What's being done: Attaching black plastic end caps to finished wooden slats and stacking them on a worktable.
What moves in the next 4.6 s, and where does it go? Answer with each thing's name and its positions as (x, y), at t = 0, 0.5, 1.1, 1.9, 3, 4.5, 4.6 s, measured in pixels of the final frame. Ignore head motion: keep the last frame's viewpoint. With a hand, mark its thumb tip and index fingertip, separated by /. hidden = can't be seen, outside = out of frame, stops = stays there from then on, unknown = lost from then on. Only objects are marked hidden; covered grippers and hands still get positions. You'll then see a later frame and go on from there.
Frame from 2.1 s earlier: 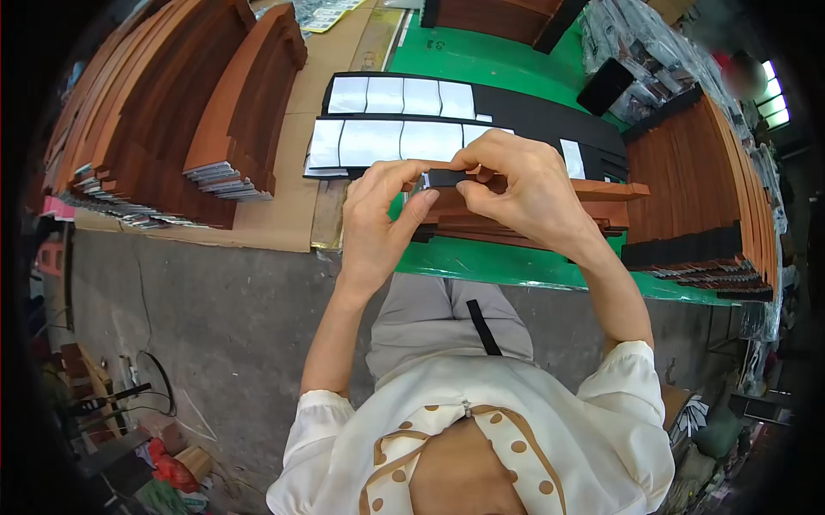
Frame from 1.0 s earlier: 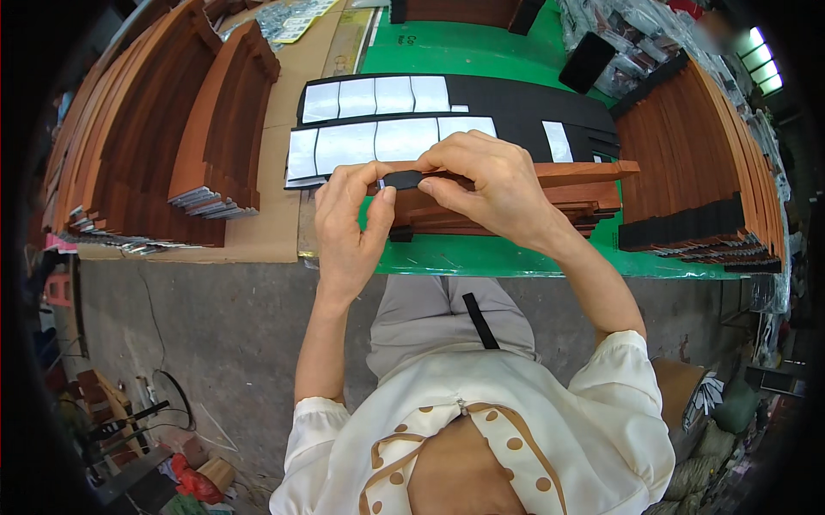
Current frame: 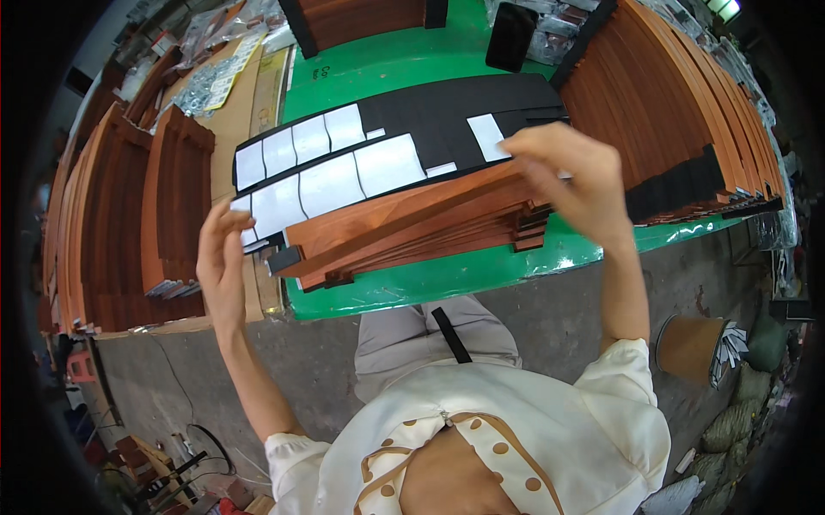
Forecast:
curved wooden slat: (406, 216) (406, 216) (406, 216) (406, 216) (406, 216) (433, 202) (434, 204)
black end cap: hidden hidden hidden (430, 144) (476, 92) (592, 184) (592, 183)
left hand: (234, 232)/(231, 202) (362, 186)/(376, 160) (371, 191)/(393, 164) (371, 205)/(391, 184) (307, 159)/(319, 131) (490, 192)/(500, 167) (489, 195)/(500, 170)
right hand: (517, 162)/(509, 146) (433, 114)/(433, 110) (452, 159)/(444, 148) (451, 132)/(452, 133) (497, 92)/(494, 92) (590, 197)/(595, 176) (591, 195)/(595, 175)

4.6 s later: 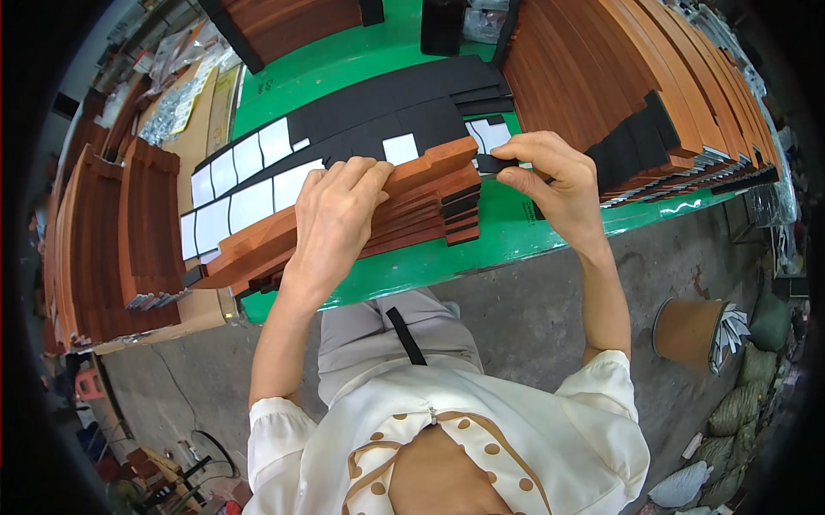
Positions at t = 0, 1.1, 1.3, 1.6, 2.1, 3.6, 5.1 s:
curved wooden slat: (342, 207) (325, 219) (326, 218) (325, 219) (323, 220) (321, 216) (310, 218)
black end cap: (495, 164) (439, 149) (439, 149) (443, 148) (450, 146) hidden hidden
left hand: (382, 193)/(386, 165) (428, 170)/(416, 154) (427, 168)/(417, 151) (429, 169)/(418, 152) (430, 165)/(418, 154) (431, 177)/(443, 154) (144, 298)/(136, 270)
right hand: (496, 178)/(498, 153) (454, 154)/(447, 140) (453, 154)/(447, 140) unknown

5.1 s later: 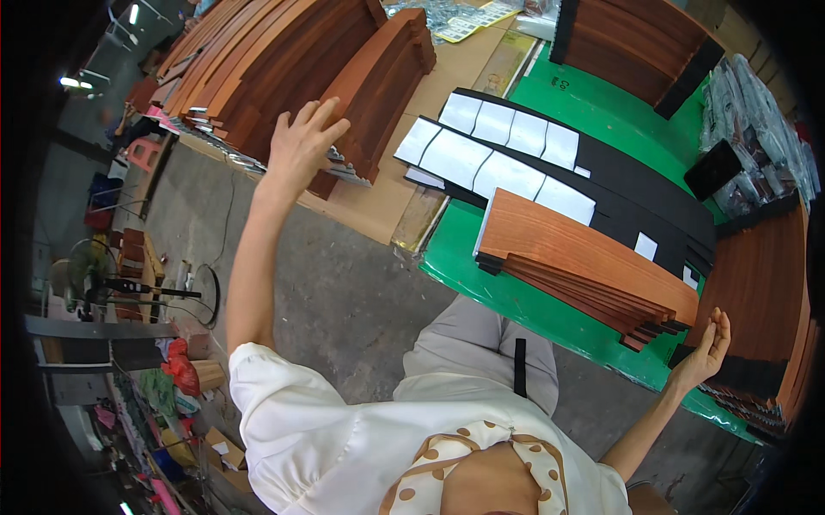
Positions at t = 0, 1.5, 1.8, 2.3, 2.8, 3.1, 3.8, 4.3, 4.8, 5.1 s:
stack of capped wooden slats: (580, 277) (580, 277) (580, 277) (580, 277) (580, 277) (583, 262) (572, 273) (562, 294) (563, 302) (579, 278)
curved wooden slat: (361, 77) (588, 247) (582, 246) (379, 58) (367, 73) stops
left hand: (326, 150)/(348, 120) (482, 220)/(514, 172) (478, 226)/(487, 177) (315, 136)/(301, 116) (314, 158)/(322, 126) (438, 182)/(440, 167) (478, 169)/(480, 197) (472, 187)/(486, 211) (443, 199)/(473, 193) (464, 194)/(485, 178)
right hand: (715, 326)/(722, 313) (715, 288)/(724, 271) (710, 289)/(721, 270) (709, 276)/(712, 256) (710, 314)/(711, 299) (705, 302)/(688, 295) (707, 301)/(669, 297) (685, 307)/(660, 309) (691, 320)/(674, 296) (692, 314)/(681, 283)

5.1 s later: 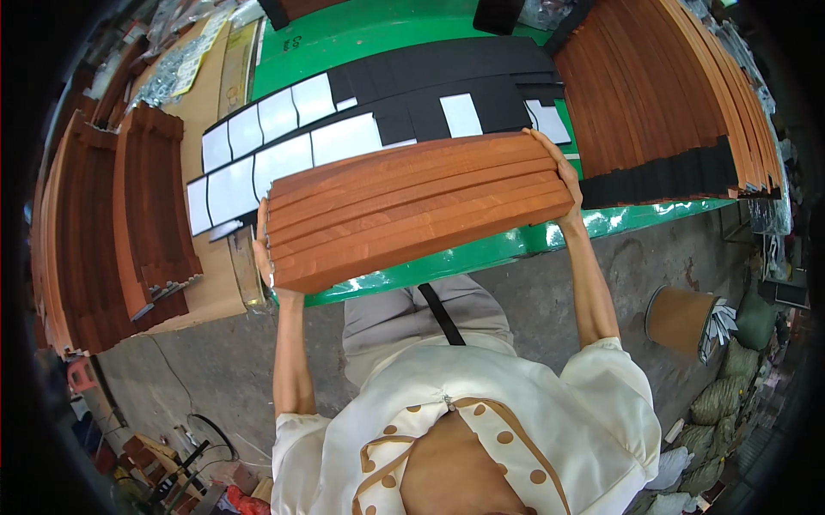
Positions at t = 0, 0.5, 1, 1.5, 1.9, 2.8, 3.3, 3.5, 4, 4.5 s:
stack of capped wooden slats: (419, 206) (409, 222) (408, 223) (399, 224) (400, 236) (408, 235) (409, 235) (412, 233) (418, 292) (410, 338)
left hand: (251, 239)/(265, 202) (264, 249)/(261, 217) (252, 254)/(256, 207) (244, 252)/(269, 211) (252, 255)/(266, 215) (241, 258)/(264, 210) (269, 249)/(278, 221) (266, 250)/(281, 227) (268, 287)/(299, 276) (281, 339)/(311, 339)
right hand: (560, 160)/(529, 134) (545, 200)/(521, 158) (558, 186)/(527, 145) (560, 181)/(522, 145) (570, 184)/(536, 151) (580, 188)/(548, 154) (557, 192)/(529, 159) (557, 195)/(530, 159) (554, 198)/(522, 214) (561, 267)/(514, 260)

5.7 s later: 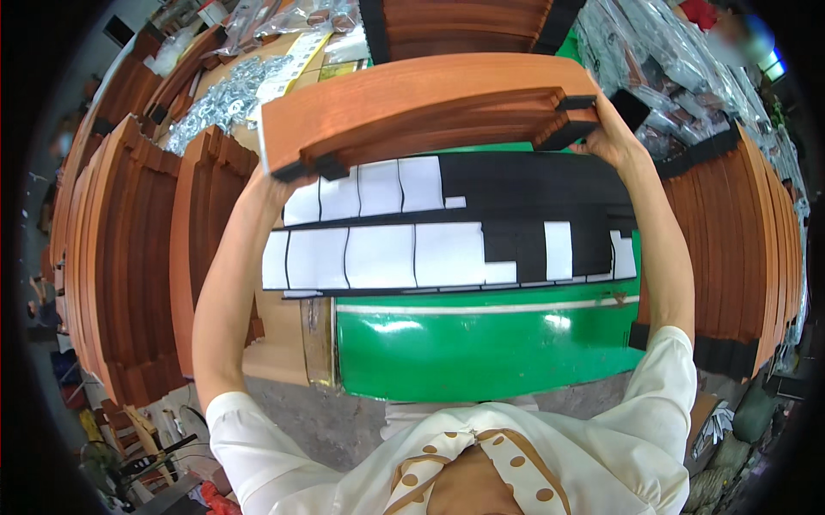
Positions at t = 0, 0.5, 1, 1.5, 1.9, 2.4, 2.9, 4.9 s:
stack of capped wooden slats: (432, 109) (466, 87) (462, 82) stops
curved wooden slat: (187, 225) (187, 225) (187, 225) (187, 225) (187, 225) (187, 225) (187, 225) (507, 338)
left hand: (294, 131)/(303, 134) (358, 82)/(365, 88) (337, 78)/(350, 84) (344, 57)/(358, 66) (344, 57)/(360, 66) (343, 83)/(356, 103) (351, 83)/(362, 94) (411, 354)/(404, 326)
right hand: (588, 75)/(565, 91) (575, 64)/(557, 84) (584, 70)/(560, 81) (577, 62)/(574, 68) (572, 65)/(570, 71) (580, 96)/(566, 113) (569, 87)/(561, 101) (547, 331)/(547, 323)

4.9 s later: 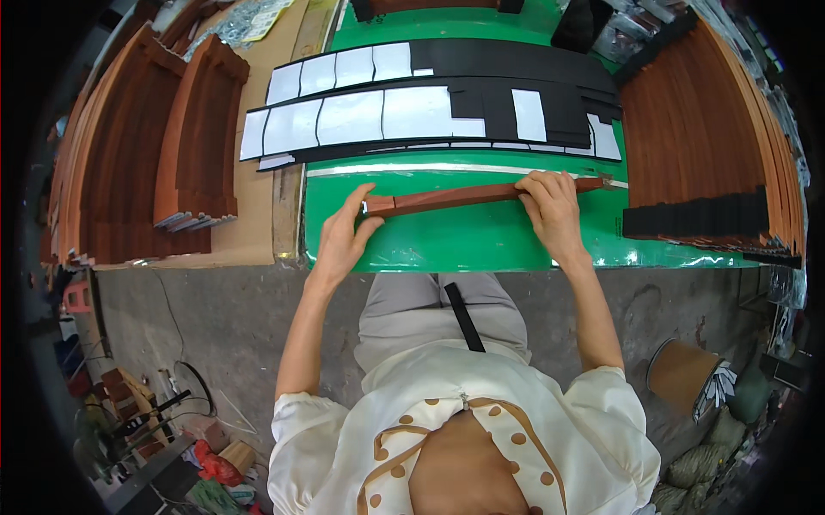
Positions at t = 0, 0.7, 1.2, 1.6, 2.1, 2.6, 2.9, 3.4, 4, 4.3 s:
black end cap: hidden hidden hidden (425, 64) (404, 235) (399, 217) (389, 203) (387, 207) (387, 207) (394, 207)
left hand: (376, 221)/(369, 189) (410, 124)/(411, 93) (419, 122)/(411, 89) (406, 100)/(398, 73) (391, 245)/(386, 231) (372, 246)/(358, 218) (378, 221)/(368, 198) (380, 220)/(371, 201) (380, 220)/(371, 203) (378, 217)/(377, 198)
right hand: (524, 198)/(521, 183) (448, 79)/(443, 72) (432, 77)/(431, 74) (423, 58)/(427, 62) (420, 247)/(411, 226) (414, 230)/(401, 211) (403, 213)/(395, 195) (401, 215)/(392, 198) (400, 215)/(391, 198) (408, 215)/(396, 195)

